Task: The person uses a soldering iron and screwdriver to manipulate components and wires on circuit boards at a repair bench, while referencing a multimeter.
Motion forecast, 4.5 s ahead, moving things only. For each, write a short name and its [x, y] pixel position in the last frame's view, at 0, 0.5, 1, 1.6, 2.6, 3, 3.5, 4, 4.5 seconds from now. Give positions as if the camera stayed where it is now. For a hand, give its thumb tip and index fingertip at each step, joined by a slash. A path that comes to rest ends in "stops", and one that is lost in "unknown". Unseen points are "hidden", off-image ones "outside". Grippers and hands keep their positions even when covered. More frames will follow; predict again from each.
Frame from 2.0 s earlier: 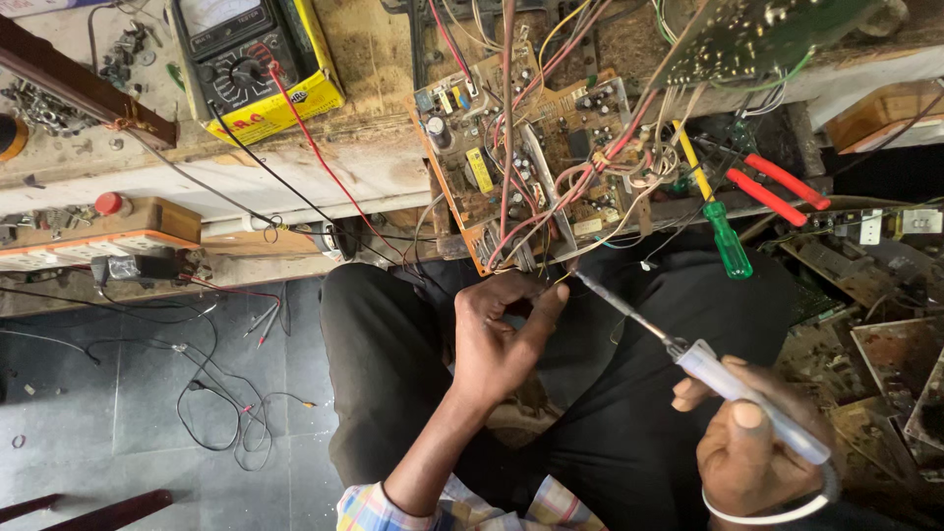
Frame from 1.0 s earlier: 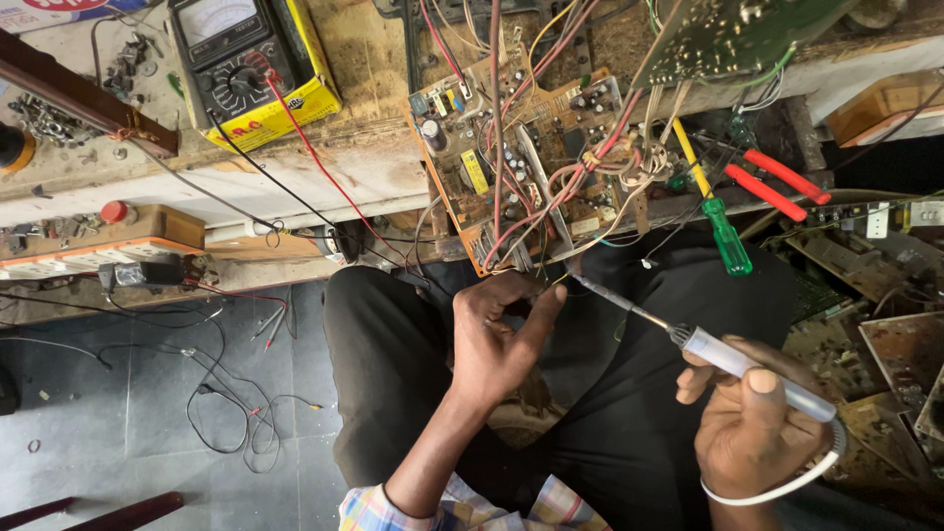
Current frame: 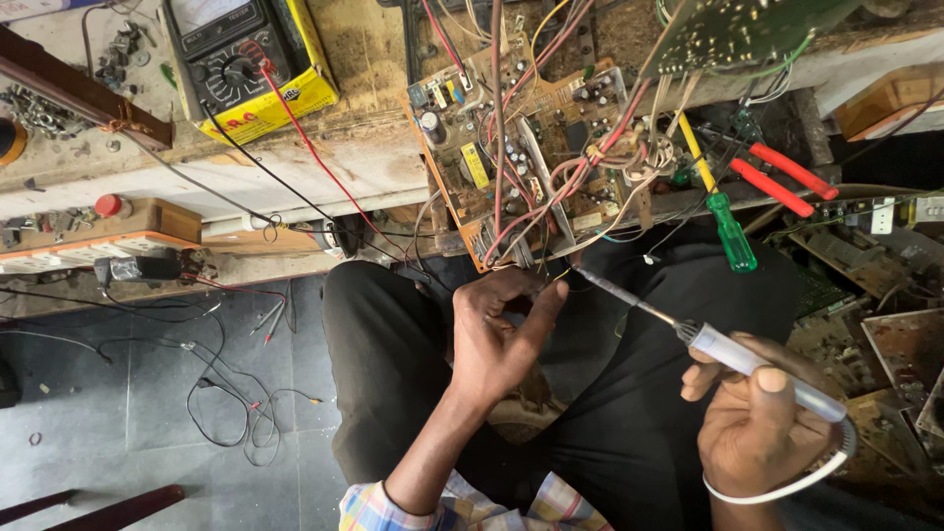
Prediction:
soldering iron: [717, 345] [731, 350] [748, 356] [707, 350] [694, 339] [693, 337] [693, 335] [699, 334] [686, 330]
left hand: [558, 286]/[552, 294] [560, 292]/[551, 299] [556, 293]/[555, 289] [552, 287]/[549, 294] [548, 289]/[542, 302] [543, 290]/[540, 293] [541, 289]/[540, 290] stops
right hand: [772, 364]/[728, 349] [794, 371]/[743, 356] [820, 381]/[761, 366] [762, 378]/[734, 349] [745, 365]/[713, 338] [749, 360]/[715, 336] [747, 358]/[714, 335] [755, 351]/[717, 333] [738, 352]/[707, 329]

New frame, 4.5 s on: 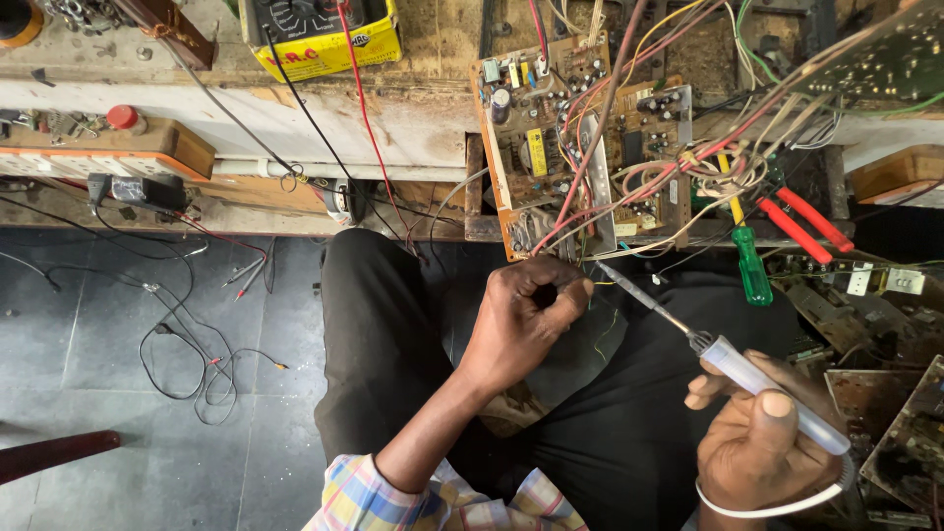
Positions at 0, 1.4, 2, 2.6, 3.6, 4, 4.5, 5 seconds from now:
soldering iron: [726, 358] [796, 385] outside outside outside outside outside outside
brown TV circuit board: [584, 150] [584, 150] [584, 150] [584, 150] [547, 169] [549, 170] [574, 169] [576, 164]
left hand: [585, 286]/[578, 301] [592, 283]/[588, 289] [586, 295]/[582, 298] [601, 296]/[583, 287] [732, 248]/[729, 219] [706, 251]/[693, 210] [696, 242]/[713, 189] [687, 261]/[696, 222]
right hand: [782, 388]/[744, 361] [862, 427]/[810, 399] outside [854, 260]/[928, 248] outside outside outside outside

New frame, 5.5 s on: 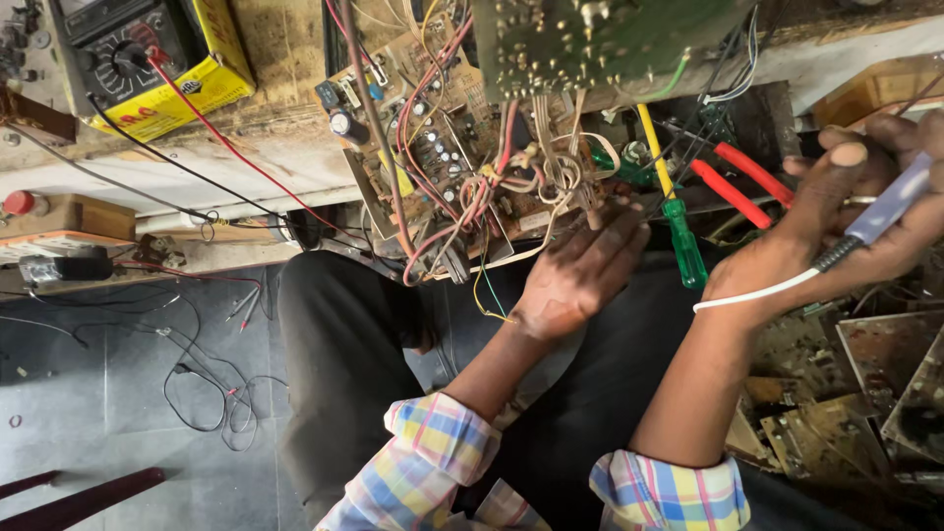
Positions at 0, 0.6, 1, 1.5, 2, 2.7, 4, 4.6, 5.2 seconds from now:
soldering iron: [903, 192] [666, 358] [614, 359] [599, 351] [605, 347] [615, 364] [650, 306] [645, 301] [633, 300]
small three-legged component: hidden hidden [531, 383] [519, 368] [524, 358] [529, 369] [551, 326] [540, 323] [532, 324]
thin yellow wire: [479, 301] [479, 301] [479, 301] [479, 301] [479, 301] [479, 301] [506, 311] [504, 304] [511, 314]
left hand: [615, 264]/[645, 222] [524, 395]/[534, 390] [513, 401]/[510, 383] [510, 385]/[501, 377] [513, 376]/[503, 372] [517, 372]/[513, 369] [486, 331]/[500, 306] [489, 321]/[495, 313] [486, 321]/[496, 310]
right hand: [858, 137]/[882, 130] [599, 382]/[644, 360] [545, 391]/[592, 366] [530, 382]/[577, 358] [527, 375]/[580, 352] [527, 384]/[580, 367] [557, 333]/[616, 313] [555, 330]/[612, 309] [544, 329]/[600, 307]

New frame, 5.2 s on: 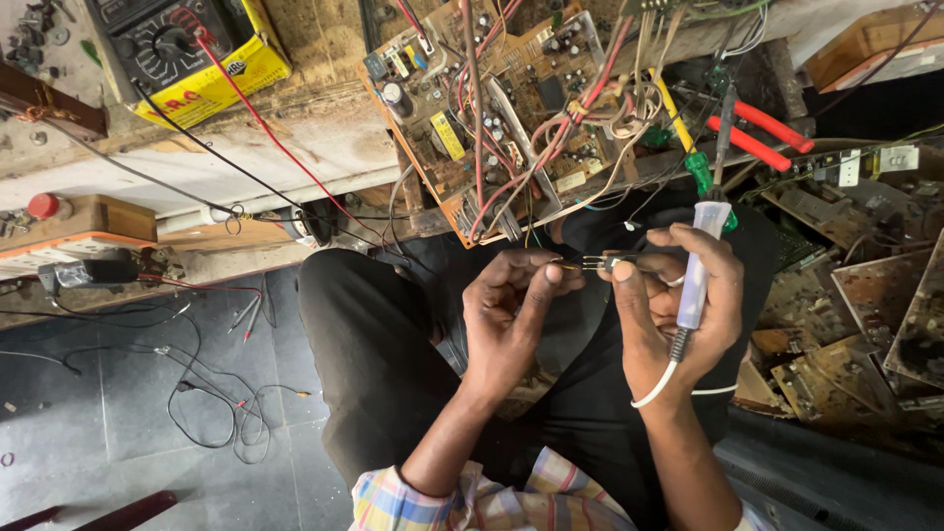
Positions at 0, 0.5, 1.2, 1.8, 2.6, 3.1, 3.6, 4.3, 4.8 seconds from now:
soldering iron: [708, 221] [701, 213] [705, 215] [697, 216] [685, 219] [757, 240] [783, 358] [728, 350] [722, 347]
small three-legged component: [606, 261] [595, 262] [591, 276] [595, 267] [595, 269] [599, 262] stops
right hand: [619, 263]/[674, 234] [614, 261]/[670, 225] [610, 268]/[671, 219] [608, 263]/[664, 220] [610, 257]/[648, 224] [721, 288]/[761, 231] [826, 380]/[824, 346] [742, 358]/[742, 321] [731, 356]/[734, 320]

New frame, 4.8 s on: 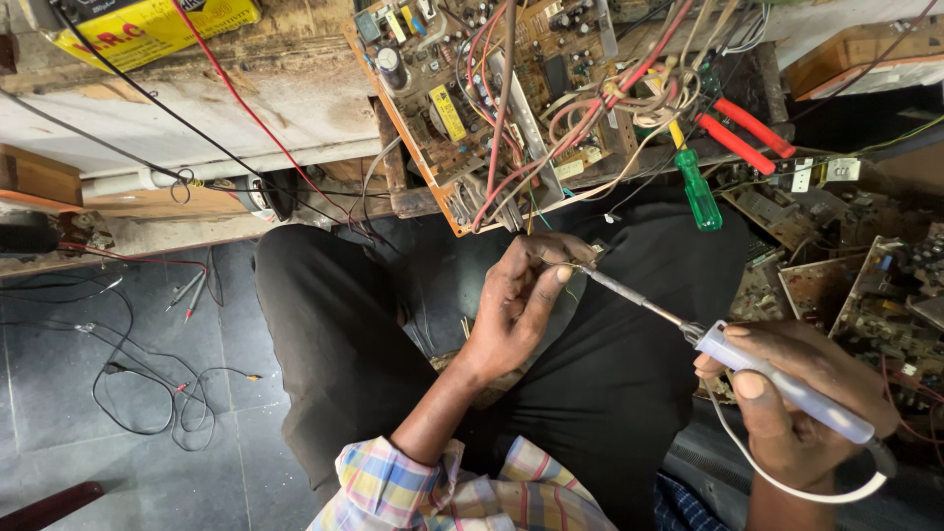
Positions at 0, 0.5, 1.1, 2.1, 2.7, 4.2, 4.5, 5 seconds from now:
soldering iron: [726, 351] [729, 347] [729, 347] [715, 231] [692, 226] [728, 231] [724, 229] [716, 220]
small three-legged component: [596, 252] [596, 252] [595, 252] [594, 258] [595, 264] [614, 262] stops
right hand: [736, 361]/[737, 324] [741, 356]/[742, 320] [741, 355]/[742, 319] [634, 274]/[691, 226] [607, 277]/[669, 235] [622, 275]/[698, 235] [622, 275]/[695, 235] [624, 271]/[689, 230]

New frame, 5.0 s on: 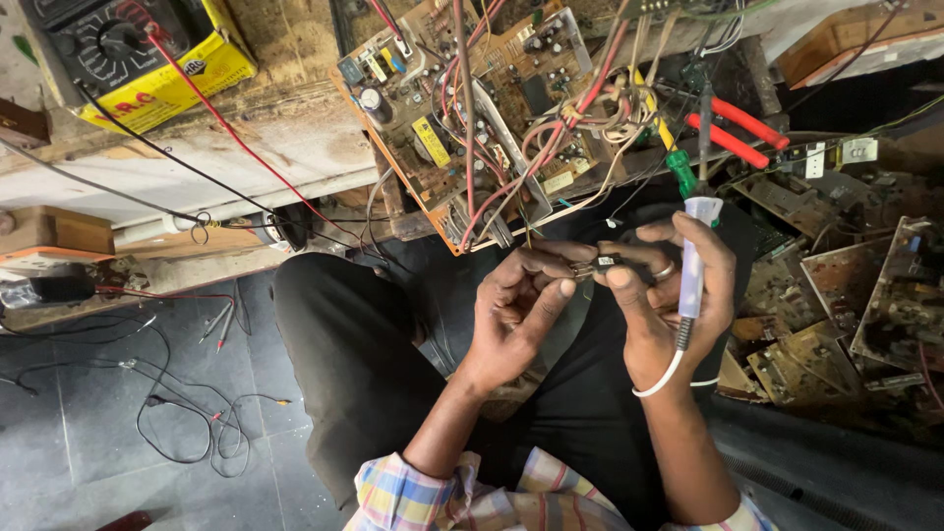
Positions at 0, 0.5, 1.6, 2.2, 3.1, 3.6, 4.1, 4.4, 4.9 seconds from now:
soldering iron: [699, 215] [703, 219] outside outside [923, 24] [844, 308] [722, 393] [719, 394] [716, 389]
small three-legged component: [602, 264] [606, 265] [617, 248] [616, 245] [613, 247] [614, 256] stops
left hand: [568, 286]/[570, 277] [571, 285]/[570, 278] [582, 271]/[587, 262] [584, 270]/[588, 260] [584, 272]/[585, 268] [584, 277]/[584, 271] stops
right hand: [613, 272]/[675, 227] [617, 274]/[678, 230] outside outside outside [859, 341]/[886, 329] [742, 414]/[739, 378] [736, 411]/[736, 374] [737, 408]/[737, 373]

